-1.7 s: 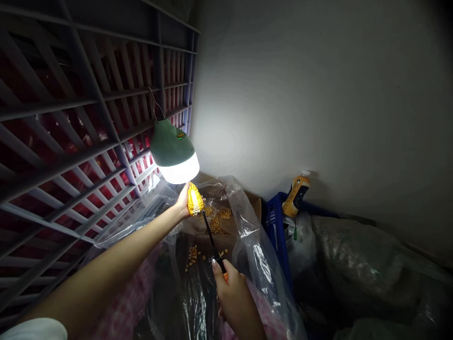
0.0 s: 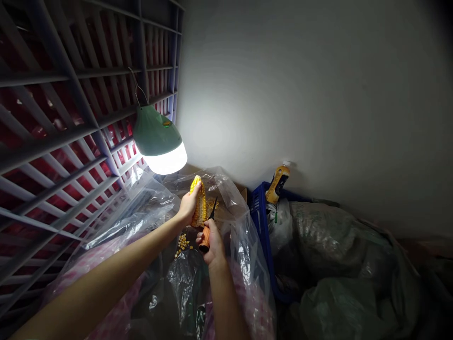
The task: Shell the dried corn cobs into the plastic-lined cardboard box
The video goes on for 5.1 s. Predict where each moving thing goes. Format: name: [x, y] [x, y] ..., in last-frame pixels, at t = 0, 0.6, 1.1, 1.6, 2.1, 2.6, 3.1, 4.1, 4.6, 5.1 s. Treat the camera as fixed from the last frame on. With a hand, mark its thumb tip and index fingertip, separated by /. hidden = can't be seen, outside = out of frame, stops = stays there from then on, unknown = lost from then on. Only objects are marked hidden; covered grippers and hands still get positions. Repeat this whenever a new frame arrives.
yellow dried corn cob: [199, 202] [199, 201] [201, 201] [195, 198] [183, 188] [184, 188] [187, 188] [179, 188] [184, 185] [186, 189]
orange-handled screwdriver: [210, 224] [206, 227] [208, 225] [209, 222] [207, 235] [209, 238] [212, 243] [190, 245] [205, 240] [197, 241]
left hand: [201, 184]/[203, 192] [199, 182]/[202, 192] [204, 182]/[205, 192] [189, 178]/[199, 188] [174, 172]/[183, 177] [173, 173]/[183, 178] [184, 168]/[190, 176] [166, 173]/[177, 177] [180, 167]/[185, 175] [184, 170]/[184, 179]
right hand: [205, 221]/[206, 224] [203, 225]/[202, 225] [205, 222]/[201, 223] [206, 220]/[200, 226] [204, 245]/[204, 237] [211, 245]/[208, 239] [212, 249]/[205, 249] [190, 238]/[182, 247] [204, 243]/[198, 247] [196, 243]/[192, 253]

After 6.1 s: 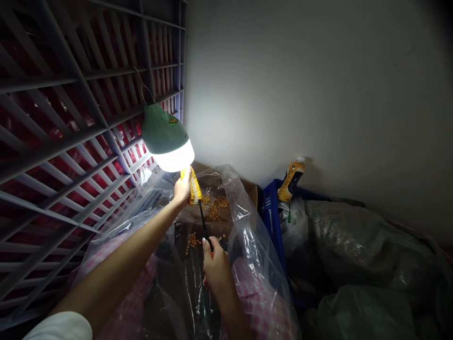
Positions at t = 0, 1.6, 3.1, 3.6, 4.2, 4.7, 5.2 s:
right hand: [204, 238]/[201, 247] [208, 234]/[198, 245] [208, 231]/[200, 243] [207, 234]/[200, 244] [205, 234]/[203, 237] [205, 234]/[202, 237] [207, 232]/[205, 241]

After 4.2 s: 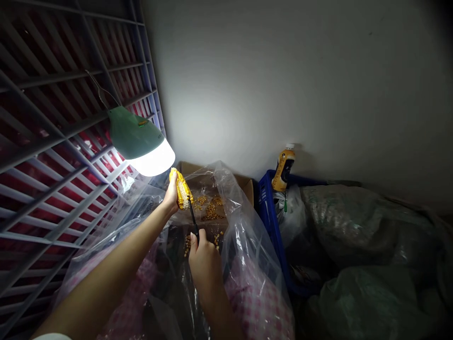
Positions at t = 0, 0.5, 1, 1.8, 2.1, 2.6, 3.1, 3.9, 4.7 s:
yellow dried corn cob: [182, 190] [181, 189] [182, 190] [186, 189] [187, 191] [187, 195] stops
orange-handled screwdriver: [196, 231] [196, 231] [198, 233] [195, 243] [194, 244] [196, 245] [195, 243] stops
left hand: [176, 173]/[185, 180] [175, 173]/[184, 179] [180, 175]/[185, 183] [190, 182]/[188, 193] [191, 185]/[189, 195] [192, 188]/[189, 197] stops

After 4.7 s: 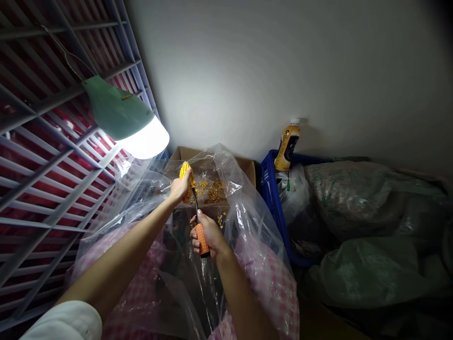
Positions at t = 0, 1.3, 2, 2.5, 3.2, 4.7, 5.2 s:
yellow dried corn cob: [188, 179] [188, 180] [192, 182] [197, 189] [199, 189] [211, 181] [217, 180]
orange-handled screwdriver: [198, 221] [203, 218] [220, 213] [227, 206] [233, 190] [228, 177] [235, 176]
left hand: [190, 170]/[190, 183] [189, 171]/[190, 183] [191, 164]/[199, 174] [208, 182]/[205, 180] [207, 178]/[212, 185] [220, 172]/[224, 179] [222, 164]/[230, 175]
right hand: [200, 211]/[192, 221] [203, 208]/[195, 219] [220, 206]/[216, 214] [225, 200]/[220, 205] [233, 179]/[226, 188] [229, 168]/[222, 176] [235, 167]/[229, 176]

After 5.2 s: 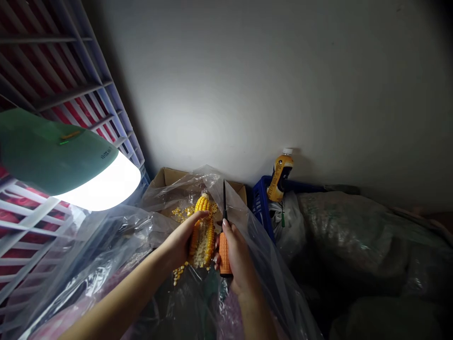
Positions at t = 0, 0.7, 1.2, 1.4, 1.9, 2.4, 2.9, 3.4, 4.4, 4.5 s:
yellow dried corn cob: [202, 232] [209, 232] [206, 226] [200, 224] [196, 221] [199, 220] [219, 214] [227, 214] stops
orange-handled screwdriver: [225, 228] [236, 234] [232, 229] [227, 229] [220, 231] [227, 221] [240, 217] [247, 219] stops
left hand: [209, 211]/[219, 224] [213, 223]/[219, 221] [201, 221]/[211, 216] [203, 210]/[210, 214] [199, 206]/[207, 210] [200, 204]/[209, 210] [213, 221]/[212, 212] [216, 242]/[213, 226] [219, 243]/[214, 235] [219, 242]/[214, 236]
right hand: [225, 218]/[218, 224] [235, 224]/[227, 228] [231, 222]/[225, 229] [222, 222]/[219, 225] [209, 228]/[212, 226] [218, 218]/[217, 219] [222, 220]/[232, 225] [231, 216]/[237, 223] stops

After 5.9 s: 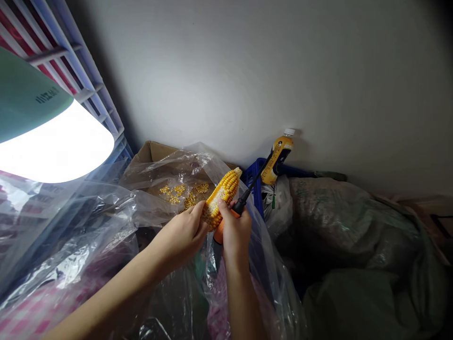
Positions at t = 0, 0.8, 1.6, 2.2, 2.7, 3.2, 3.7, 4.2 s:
left hand: [207, 216]/[209, 215] [214, 222]/[209, 218] [213, 221]/[204, 221] [203, 212]/[203, 218] [203, 210]/[203, 220] [204, 212]/[201, 220] [205, 212]/[201, 218] [211, 210]/[199, 225]

